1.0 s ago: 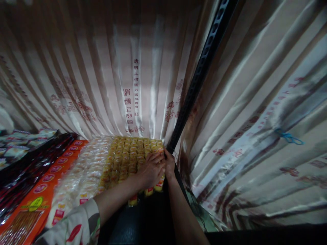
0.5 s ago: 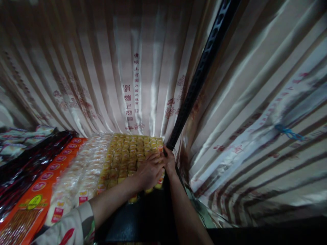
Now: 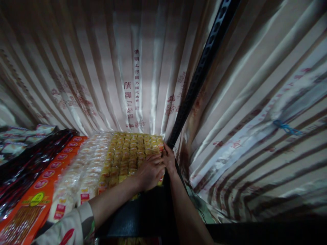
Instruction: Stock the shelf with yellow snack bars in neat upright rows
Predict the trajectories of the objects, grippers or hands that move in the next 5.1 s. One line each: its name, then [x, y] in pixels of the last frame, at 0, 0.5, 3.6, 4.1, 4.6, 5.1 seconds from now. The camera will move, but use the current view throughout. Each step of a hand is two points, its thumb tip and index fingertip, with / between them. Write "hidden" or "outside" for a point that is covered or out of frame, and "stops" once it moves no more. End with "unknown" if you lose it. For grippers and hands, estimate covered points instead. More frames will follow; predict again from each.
right hand: [164, 149]/[162, 142] [162, 148]/[161, 140] outside/[90, 238] outside outside outside

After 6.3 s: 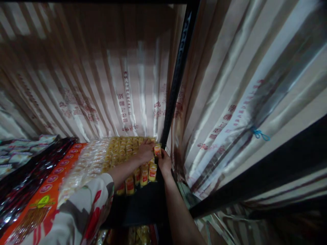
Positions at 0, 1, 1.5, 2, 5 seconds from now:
left hand: [151, 151]/[159, 150] [154, 152]/[156, 152] [154, 153]/[156, 154] [158, 156]/[162, 157] outside/[114, 243]
right hand: [160, 154]/[160, 149] [156, 154]/[159, 148] [158, 156]/[156, 148] [162, 157]/[163, 149] [109, 234]/[108, 233]

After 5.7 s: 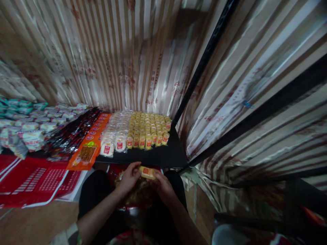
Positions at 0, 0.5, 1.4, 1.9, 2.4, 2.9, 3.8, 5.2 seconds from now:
yellow snack bar with red label: [148, 173] [155, 165] [171, 150] [177, 129] [172, 128] [171, 129] hidden [169, 129]
left hand: [139, 172]/[141, 164] [149, 166]/[148, 158] [177, 143]/[175, 144] [174, 125]/[177, 122] [167, 126]/[170, 128] [169, 127]/[170, 128] [175, 135]/[180, 135] unknown
right hand: [154, 173]/[150, 171] [163, 169]/[163, 162] [176, 147]/[174, 143] [178, 130]/[178, 128] [174, 130]/[173, 128] [172, 130]/[171, 128] [176, 133]/[177, 129] [144, 176]/[140, 176]

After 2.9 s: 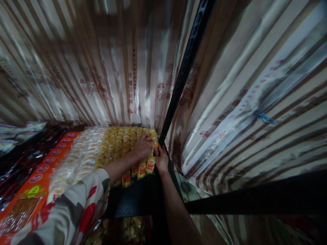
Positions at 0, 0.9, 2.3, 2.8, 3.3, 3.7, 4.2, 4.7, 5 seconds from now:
yellow snack bar with red label: hidden hidden hidden hidden hidden [108, 239] [118, 232] [129, 220] [134, 217]
left hand: [152, 146]/[154, 147] [158, 163]/[165, 160] unknown
right hand: [157, 148]/[156, 144] [161, 155]/[163, 147] [123, 221]/[119, 219] [117, 229]/[113, 223] outside/[102, 241] outside outside/[118, 239] outside/[130, 226] [132, 238]/[133, 214]

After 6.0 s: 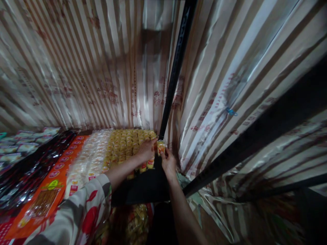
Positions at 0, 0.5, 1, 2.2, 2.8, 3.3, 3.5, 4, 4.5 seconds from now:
yellow snack bar with red label: [161, 148] [156, 149] [156, 147] [155, 150] stops
left hand: [152, 150]/[159, 140] [153, 148]/[157, 146] [156, 148]/[156, 149] [154, 170]/[161, 166] outside unknown
right hand: [162, 151]/[162, 147] [157, 152]/[157, 148] [158, 147]/[158, 143] [166, 159]/[162, 152] [123, 232]/[120, 226] [109, 239]/[102, 237] [108, 231]/[103, 231] [111, 231]/[110, 228] [116, 229]/[118, 219]

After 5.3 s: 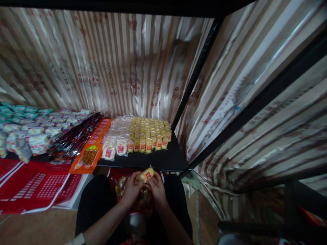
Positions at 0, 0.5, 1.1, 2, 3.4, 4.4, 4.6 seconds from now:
yellow snack bar with red label: [146, 175] [159, 169] [174, 141] [177, 120] [172, 129] [173, 125] [173, 125]
left hand: [144, 181]/[142, 174] [153, 169]/[158, 160] [174, 139]/[176, 133] [177, 122]/[179, 117] [172, 124]/[172, 123] [161, 142]/[164, 140] [161, 141]/[163, 140]
right hand: [150, 177]/[153, 171] [163, 174]/[162, 166] [182, 146]/[179, 143] [173, 136]/[173, 133] stops

